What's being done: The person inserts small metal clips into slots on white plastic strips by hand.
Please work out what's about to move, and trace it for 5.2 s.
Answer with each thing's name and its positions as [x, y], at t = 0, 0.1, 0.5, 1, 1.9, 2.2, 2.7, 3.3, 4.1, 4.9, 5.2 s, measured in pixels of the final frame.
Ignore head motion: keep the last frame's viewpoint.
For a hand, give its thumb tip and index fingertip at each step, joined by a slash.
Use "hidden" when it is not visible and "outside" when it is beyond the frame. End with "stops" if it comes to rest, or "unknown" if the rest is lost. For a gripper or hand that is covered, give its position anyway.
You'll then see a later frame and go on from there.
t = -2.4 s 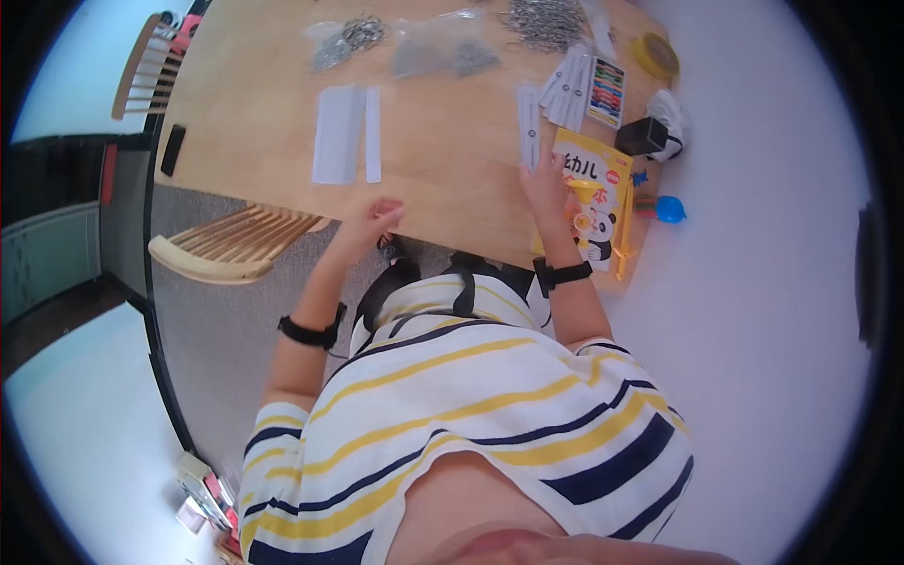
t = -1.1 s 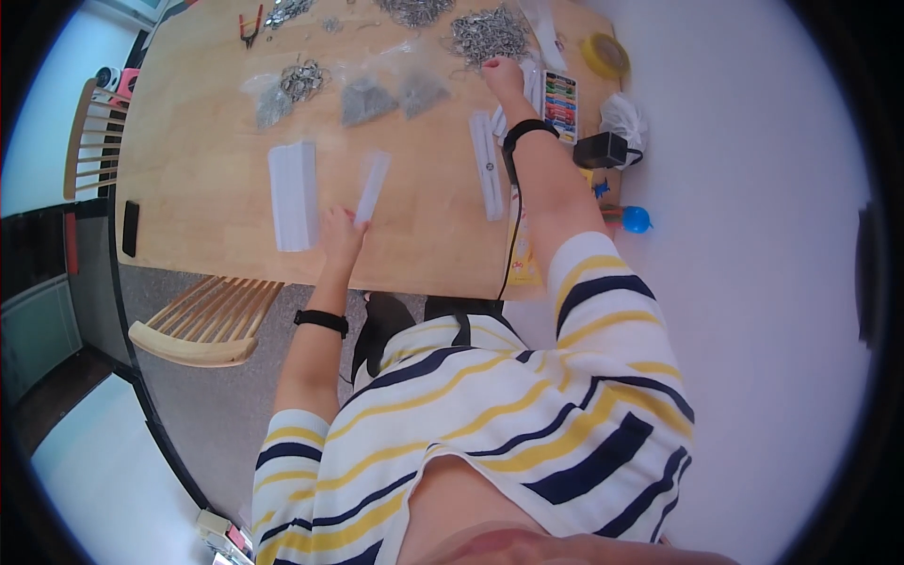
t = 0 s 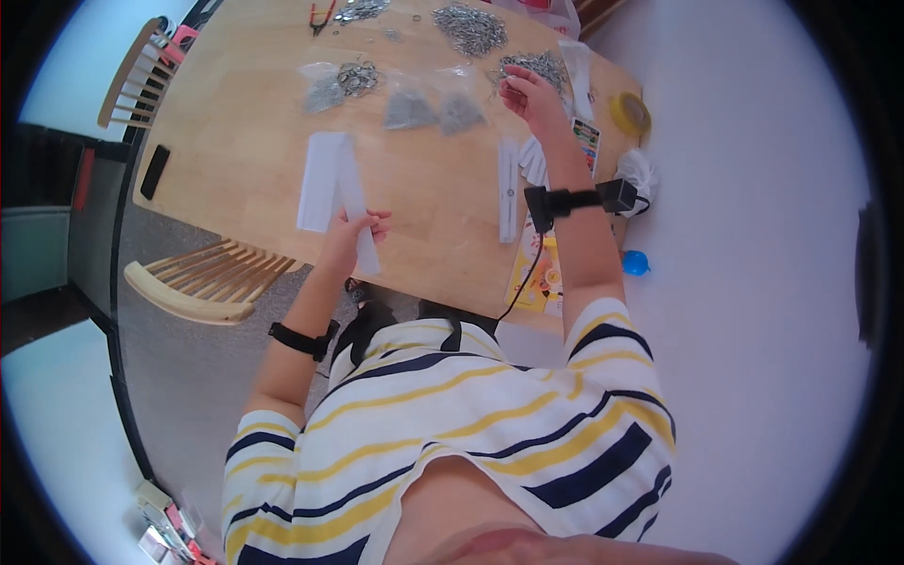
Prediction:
white display card strip: [356, 206] [352, 211] [331, 236] [244, 235] [230, 249] [253, 254] [295, 254] [409, 341] [419, 316] [342, 301] [345, 296]
silver chain bracelet with round charm: [504, 88] [490, 98] [365, 206] [286, 249] [279, 274] [294, 284] [332, 293] [440, 358] [437, 350] [374, 347] [363, 346]
left hand: [373, 218]/[377, 209] [367, 210]/[372, 199] [332, 199]/[351, 191] [275, 261]/[289, 246] [255, 265]/[265, 253] [280, 277]/[287, 264] [317, 286]/[322, 279] [408, 341]/[410, 338] [405, 327]/[419, 302] [346, 298]/[358, 274] [345, 296]/[358, 274]
right hand: [514, 78]/[509, 73] [501, 83]/[492, 74] [386, 226]/[371, 202] [299, 256]/[297, 242] [288, 259]/[285, 258] [296, 274]/[303, 273] [328, 287]/[336, 289] [425, 336]/[412, 350] [445, 309]/[441, 335] [377, 287]/[375, 312] [377, 289]/[375, 310]

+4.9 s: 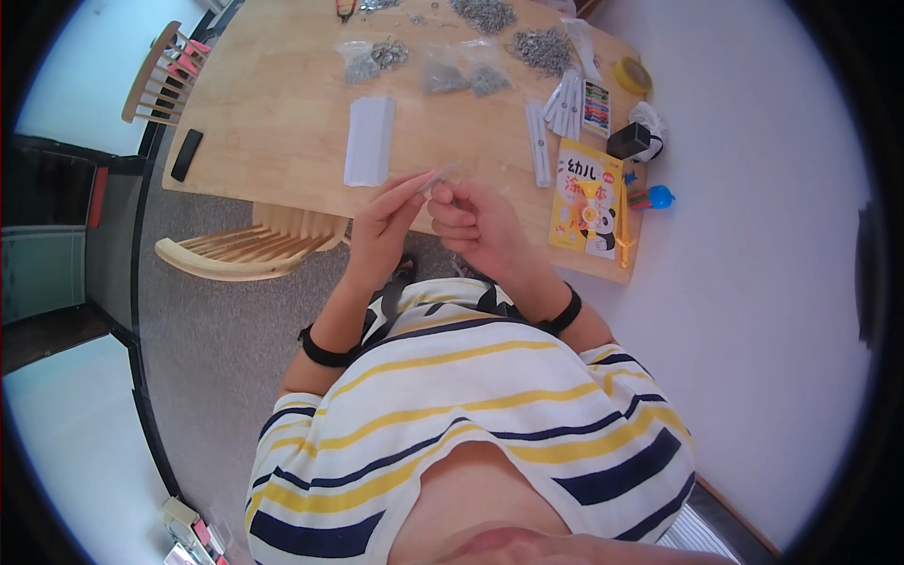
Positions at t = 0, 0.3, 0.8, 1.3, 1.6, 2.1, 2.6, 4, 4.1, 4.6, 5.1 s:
white display card strip: [427, 185] [429, 181] [435, 187] [408, 206] [407, 206] [382, 207] [420, 212] [380, 165] [375, 162] [362, 143] [382, 117]
silver chain bracelet with round charm: [452, 243] [440, 245] [453, 248] [461, 261] [483, 272] [435, 217] [430, 211] [392, 182] [390, 178] [372, 153] [387, 131]
left hand: [421, 198]/[434, 173] [419, 199]/[433, 174] [428, 198]/[444, 175] [431, 200]/[438, 185] [433, 202]/[441, 186] [418, 196]/[422, 187] [425, 186]/[439, 175] [342, 111]/[374, 102] [338, 109]/[370, 95] [307, 96]/[330, 71] [411, 154]/[415, 129]
right hand: [453, 181]/[455, 201] [454, 182]/[455, 198] [459, 185]/[466, 198] [461, 194]/[482, 208] [463, 194]/[487, 208] [458, 208]/[442, 238] [437, 215]/[432, 217] [428, 229]/[413, 203] [429, 227]/[414, 203] [430, 219]/[428, 198] [439, 208]/[430, 200]

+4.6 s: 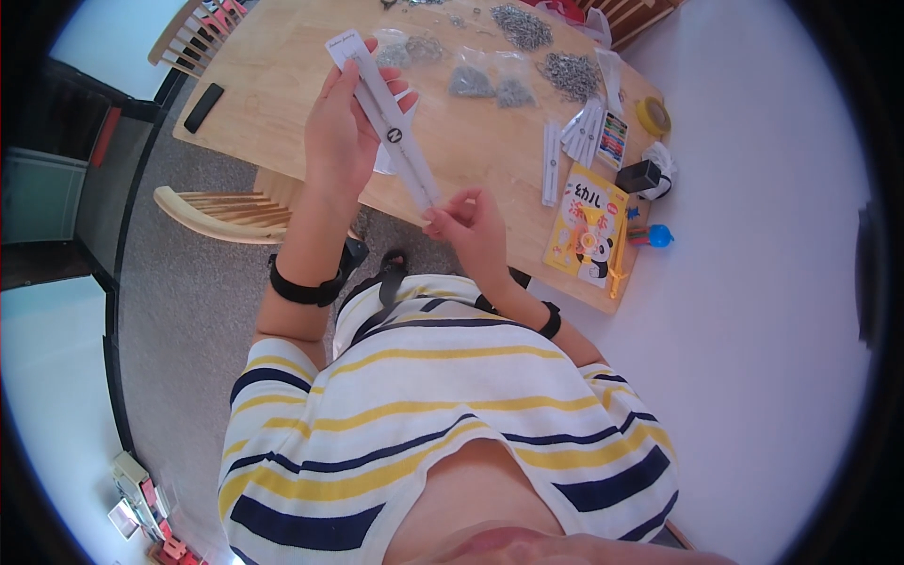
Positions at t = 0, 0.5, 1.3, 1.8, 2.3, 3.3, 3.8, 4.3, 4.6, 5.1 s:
white display card strip: [387, 124] [411, 103] [416, 109] [460, 121] [532, 163] [623, 217] [621, 233] [616, 198] [595, 172] [520, 137]
silver chain bracelet with round charm: [394, 136] [413, 118] [419, 120] [462, 131] [531, 170] [621, 220] [619, 237] [614, 205] [593, 178] [520, 143]
clear plastic sleeve: hidden hidden hidden hidden hidden hidden [591, 94] [588, 65] [490, 78] [400, 153]
left hand: [345, 66]/[371, 48] [434, 144]/[441, 122] [443, 160]/[448, 145] [476, 173]/[482, 160] [528, 210]/[536, 207] [594, 101]/[587, 102] [592, 99]/[586, 101] [593, 58]/[588, 56] [489, 67]/[478, 52] [385, 156]/[384, 142]
right hand: [437, 213]/[438, 193] [449, 203]/[440, 194] [465, 194]/[455, 193] [485, 206]/[468, 202] [528, 234]/[512, 228] [607, 268]/[596, 262] [615, 277]/[603, 273] [613, 251]/[601, 248] [593, 233]/[582, 229] [530, 210]/[517, 209]

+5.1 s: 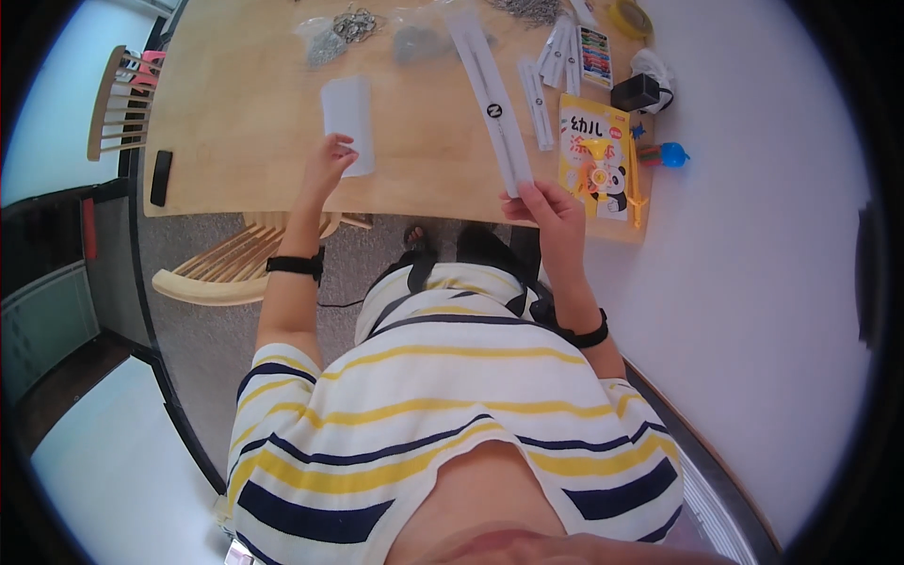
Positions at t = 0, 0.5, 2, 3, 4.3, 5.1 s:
white display card strip: [492, 103] [489, 112] [507, 128] [503, 124] [463, 215] [403, 244]
silver chain bracelet with round charm: [494, 110] [490, 117] [520, 142] hidden hidden hidden
clear plastic sleeve: [370, 145] [437, 154] [415, 74] [449, 100] [489, 220] [429, 254]
left hand: [355, 155]/[349, 141] [420, 182]/[422, 153] [386, 72]/[387, 65] [471, 152]/[493, 137] [450, 204]/[460, 185] [440, 254]/[452, 230]
right hand: [528, 186]/[513, 185] [520, 193]/[507, 190] [566, 199]/[554, 205] [577, 168]/[573, 160] [529, 254]/[503, 246] [458, 285]/[432, 279]

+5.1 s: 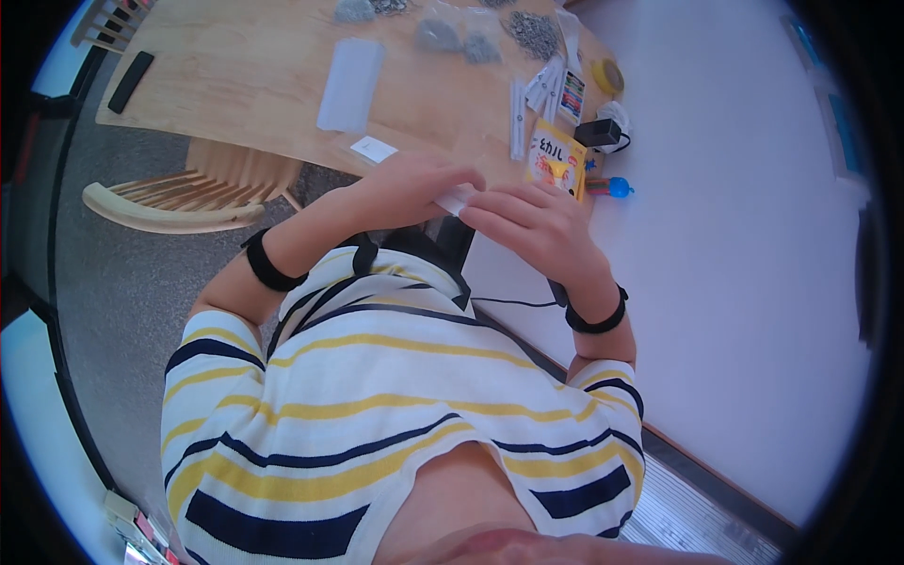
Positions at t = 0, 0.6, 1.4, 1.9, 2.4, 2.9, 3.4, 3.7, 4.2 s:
white display card strip: [431, 185] [453, 178] [490, 194] [477, 194] [465, 198] [463, 205] [455, 197] [452, 194] [451, 202]
clear plastic sleeve: [455, 199] [479, 183] [507, 199] [497, 200] [484, 202] [486, 211] [478, 204] stops
left hand: [450, 209]/[469, 188] [447, 189]/[458, 167] [493, 210]/[495, 190] [488, 218]/[485, 191] [479, 228]/[476, 196] [478, 238]/[480, 204] [469, 227]/[462, 193] [470, 226]/[467, 189] [467, 222]/[462, 200]
right hand: [490, 227]/[475, 213] [520, 205]/[513, 191] [548, 219]/[536, 207] [537, 215]/[532, 208] [525, 212]/[516, 206] [515, 218]/[509, 197] [504, 206]/[505, 188] [505, 203]/[511, 192] [508, 213]/[504, 202]

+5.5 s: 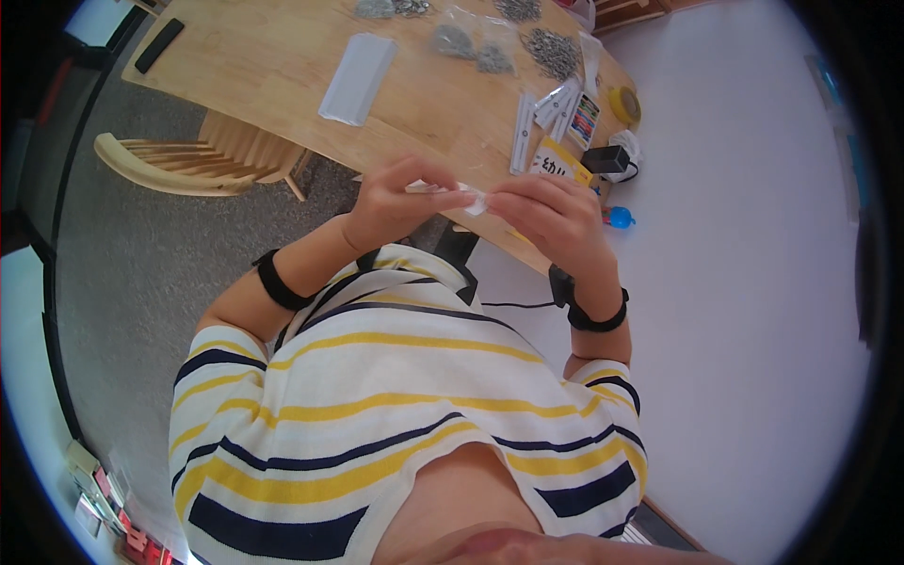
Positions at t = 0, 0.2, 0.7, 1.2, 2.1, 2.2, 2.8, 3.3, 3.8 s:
white display card strip: [431, 189] [453, 198] [442, 164] [429, 179] [397, 193] [385, 192] [367, 193] [338, 220] [341, 233]
silver chain bracelet with round charm: hidden hidden hidden hidden hidden hidden [367, 194] [338, 220] [341, 234]
clear plastic sleeve: [475, 202] [480, 211] [477, 210] [467, 209] [440, 186] [437, 188] [435, 191] [401, 205] [396, 217]
left hand: [445, 202]/[467, 198] [452, 212]/[447, 214] [459, 211]/[455, 211] [455, 206]/[444, 204] [424, 193]/[421, 180] [419, 195]/[417, 180] [424, 198]/[425, 183] [397, 210]/[391, 199] [395, 222]/[391, 211]
right hand: [506, 217]/[501, 202] [528, 237]/[516, 218] [531, 244]/[515, 223] [514, 227]/[497, 209] [462, 196]/[460, 177] [457, 202]/[456, 185] [455, 200]/[461, 202] [459, 206]/[451, 205] [438, 216]/[435, 219]

